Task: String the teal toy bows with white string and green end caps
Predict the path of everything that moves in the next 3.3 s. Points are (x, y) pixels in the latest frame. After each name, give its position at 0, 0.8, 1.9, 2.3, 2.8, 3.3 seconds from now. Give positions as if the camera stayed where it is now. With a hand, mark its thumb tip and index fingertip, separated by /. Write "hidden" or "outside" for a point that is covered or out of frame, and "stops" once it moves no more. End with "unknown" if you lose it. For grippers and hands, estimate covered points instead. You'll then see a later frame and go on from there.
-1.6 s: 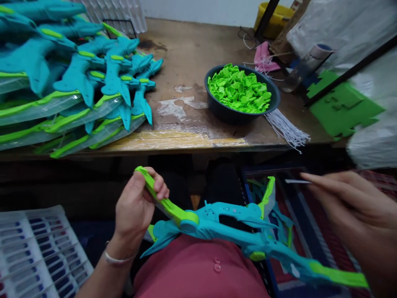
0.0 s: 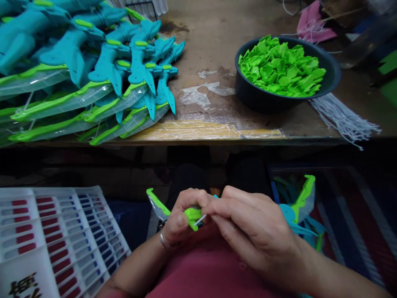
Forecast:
teal and green toy bow: (194, 219) (244, 239) (258, 240) (258, 235) (252, 239) (247, 242)
white string: (201, 219) (319, 230) (322, 226) (316, 221) (316, 222) (311, 223)
left hand: (186, 218)/(201, 222) (206, 181)/(223, 187) (217, 186)/(222, 189) (214, 181)/(219, 189) (218, 180)/(217, 190) (216, 182)/(215, 192)
right hand: (216, 212)/(205, 216) (219, 191)/(211, 184) (220, 184)/(226, 187) (216, 187)/(227, 194) (225, 185)/(223, 190) (224, 186)/(220, 192)

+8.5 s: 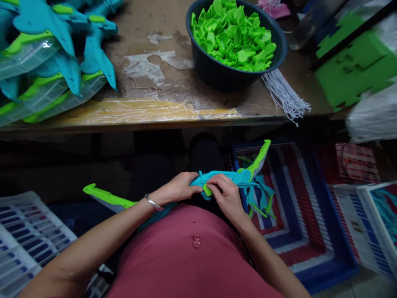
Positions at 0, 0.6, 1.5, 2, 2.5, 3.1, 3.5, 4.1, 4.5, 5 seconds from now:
teal and green toy bow: (203, 181) (201, 177) (204, 177) (205, 178) (205, 178) (196, 195) (199, 195) stops
green plastic cap: (207, 190) (204, 183) (204, 183) (205, 182) (203, 182) hidden hidden hidden hidden hidden
green plastic cap: hidden hidden hidden hidden hidden (257, 62) (233, 114) (198, 191) stops
left hand: (205, 189)/(201, 186) (205, 187)/(197, 184) (205, 183)/(198, 180) (203, 182)/(200, 168) (187, 187)/(204, 172) (189, 196)/(184, 195) (194, 192)/(189, 191) (195, 194)/(189, 192) (194, 194)/(187, 192) (198, 195)/(188, 191)
right hand: (209, 183)/(207, 186) (207, 190)/(202, 184) (210, 199)/(201, 188) (220, 178)/(211, 179) (245, 60)/(265, 60) (242, 61)/(257, 57) unknown

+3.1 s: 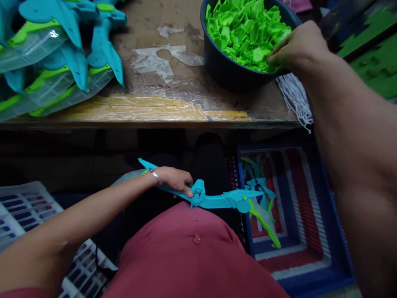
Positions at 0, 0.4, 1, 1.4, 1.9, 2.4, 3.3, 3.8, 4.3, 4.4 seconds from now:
teal and green toy bow: (198, 197) (202, 197) (204, 200) (203, 200) (203, 200) (205, 199) (204, 199) (200, 198) (198, 189) (202, 191)
green plastic cap: (273, 61) (243, 116) (202, 193) (200, 195) (201, 194) (203, 194) (204, 193) (199, 193) hidden hidden
white string: hidden hidden hidden hidden hidden hidden hidden hidden (221, 148) (203, 144)
left hand: (192, 198)/(186, 196) (197, 194)/(192, 192) (198, 195)/(192, 193) (197, 195)/(190, 193) (201, 197)/(191, 192) (203, 198)/(194, 192) (201, 199)/(196, 191) (197, 198)/(192, 190) (184, 193)/(200, 183) (192, 193)/(202, 185)

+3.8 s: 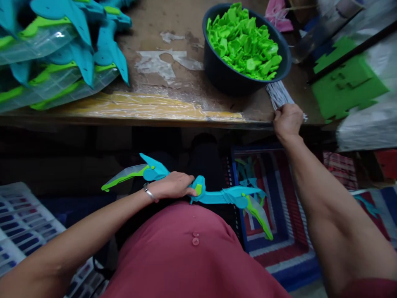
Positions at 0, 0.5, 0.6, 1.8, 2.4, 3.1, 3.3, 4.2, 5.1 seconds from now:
teal and green toy bow: (199, 194) (197, 185) (202, 186) (201, 185) (200, 186) (199, 190) (200, 190) (200, 190) (199, 187)
white string: hidden (220, 145) (203, 142) (245, 186) (242, 193) (235, 201) (235, 202) (235, 202) (234, 209)
left hand: (197, 193)/(191, 186) (184, 190)/(199, 179) (193, 188)/(202, 181) (199, 217)/(193, 223) (199, 186)/(194, 178) (198, 192)/(189, 191) stops
right hand: (277, 112)/(279, 111) (216, 200)/(216, 206) (206, 218)/(206, 226) (282, 145)/(281, 146) (293, 170)/(287, 169) (283, 167)/(279, 168) (283, 167)/(278, 167) (277, 164)/(276, 163) (271, 173)/(268, 176)

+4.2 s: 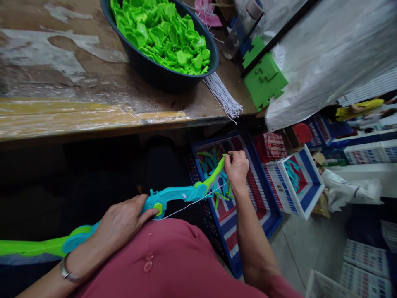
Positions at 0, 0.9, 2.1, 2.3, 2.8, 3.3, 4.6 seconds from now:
teal and green toy bow: (158, 203) (163, 195) (57, 256) (59, 257) (81, 225) hidden (136, 231)
green plastic cap: (158, 209) (164, 198) hidden hidden hidden hidden hidden
white string: (198, 201) (201, 206) (66, 251) (66, 253) (64, 243) (182, 220) (185, 195)
right hand: (228, 155)/(227, 154) (226, 163)/(225, 166) (86, 225)/(84, 249) (85, 228)/(83, 252) (91, 220)/(60, 233) (96, 207)/(79, 211) (112, 187)/(110, 195)

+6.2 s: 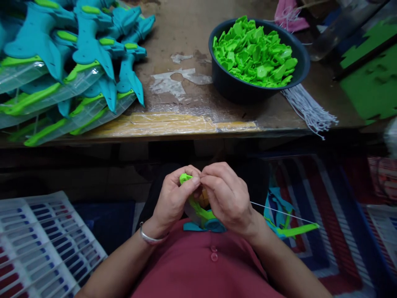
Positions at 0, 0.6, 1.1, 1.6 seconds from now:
right hand: (206, 185)/(198, 187) (205, 176)/(205, 184) (204, 180)/(200, 181) (207, 174)/(204, 178)

